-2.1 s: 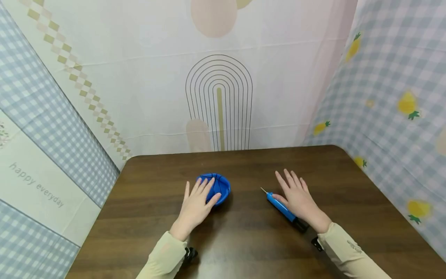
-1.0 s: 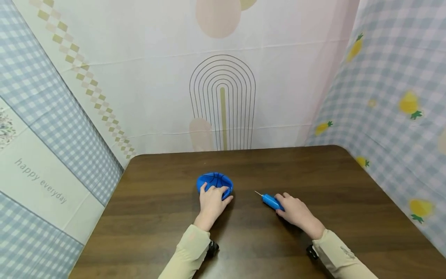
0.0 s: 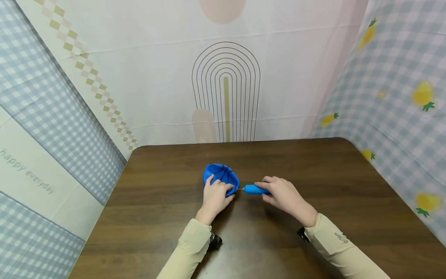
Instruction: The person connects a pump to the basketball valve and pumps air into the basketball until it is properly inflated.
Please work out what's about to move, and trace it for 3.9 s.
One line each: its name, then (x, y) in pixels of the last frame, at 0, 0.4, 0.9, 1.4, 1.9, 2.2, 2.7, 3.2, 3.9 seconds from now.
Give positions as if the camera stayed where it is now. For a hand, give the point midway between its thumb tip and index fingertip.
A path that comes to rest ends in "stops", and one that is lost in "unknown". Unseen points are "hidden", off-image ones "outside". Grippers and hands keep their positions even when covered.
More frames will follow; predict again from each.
blue and black hand pump: (266, 190) (260, 183) (259, 188) (259, 193) (255, 195) (252, 195) (248, 193) (246, 192) (250, 207)
left hand: (236, 191) (236, 193) (236, 195) (235, 195) (232, 196) (232, 195) (232, 193) (233, 191) (229, 196)
right hand: (260, 190) (256, 186) (256, 191) (255, 195) (249, 198) (247, 197) (243, 196) (243, 197) (249, 205)

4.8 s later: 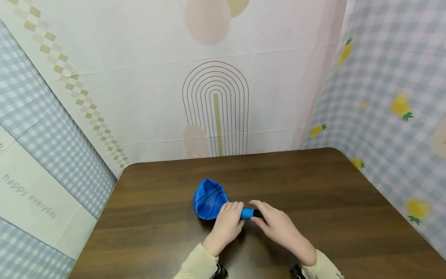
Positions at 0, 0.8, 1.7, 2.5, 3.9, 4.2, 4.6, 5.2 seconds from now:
blue and black hand pump: (248, 214) (242, 211) (245, 211) (244, 208) (241, 210) (243, 214) (241, 207) (244, 213)
right hand: (250, 211) (264, 216) (258, 210) (275, 201) (271, 210) (257, 215) (276, 210) (259, 214)

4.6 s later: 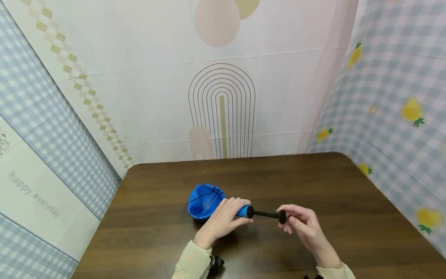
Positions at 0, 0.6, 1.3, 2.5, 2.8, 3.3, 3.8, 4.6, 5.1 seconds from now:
deflated blue basketball: (206, 201) (206, 201) (206, 201) (215, 208) (211, 205) (208, 207) (206, 206) (195, 212) (197, 212)
blue and black hand pump: (245, 211) (249, 217) (247, 211) (256, 218) (251, 217) (243, 209) (245, 211) (237, 212) (237, 210)
left hand: (254, 213) (259, 217) (256, 212) (267, 220) (261, 219) (252, 212) (253, 212) (245, 213) (245, 211)
right hand: (282, 215) (264, 218) (275, 213) (269, 218) (266, 223) (270, 218) (258, 218) (247, 220) (264, 219)

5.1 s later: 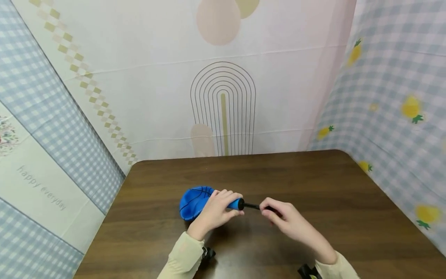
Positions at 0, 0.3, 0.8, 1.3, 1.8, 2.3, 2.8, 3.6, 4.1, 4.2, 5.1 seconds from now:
right hand: (263, 212) (247, 210) (260, 205) (245, 206) (254, 208) (244, 213) (249, 209) (264, 205) (251, 210) (259, 206) (261, 203)

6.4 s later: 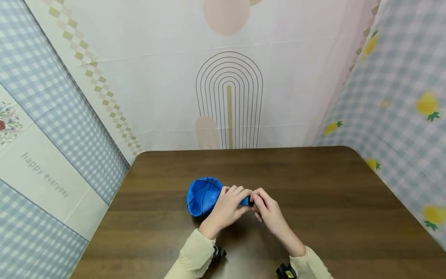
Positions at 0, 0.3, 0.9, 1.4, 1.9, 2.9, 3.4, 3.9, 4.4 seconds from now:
right hand: (253, 199) (268, 197) (256, 203) (278, 200) (259, 201) (266, 207) (271, 207) (276, 207) (266, 209)

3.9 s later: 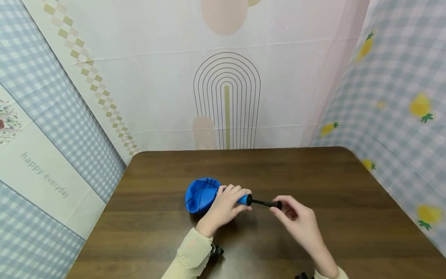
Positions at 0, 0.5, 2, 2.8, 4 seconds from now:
right hand: (273, 206) (263, 209) (281, 219) (268, 219) (260, 214)

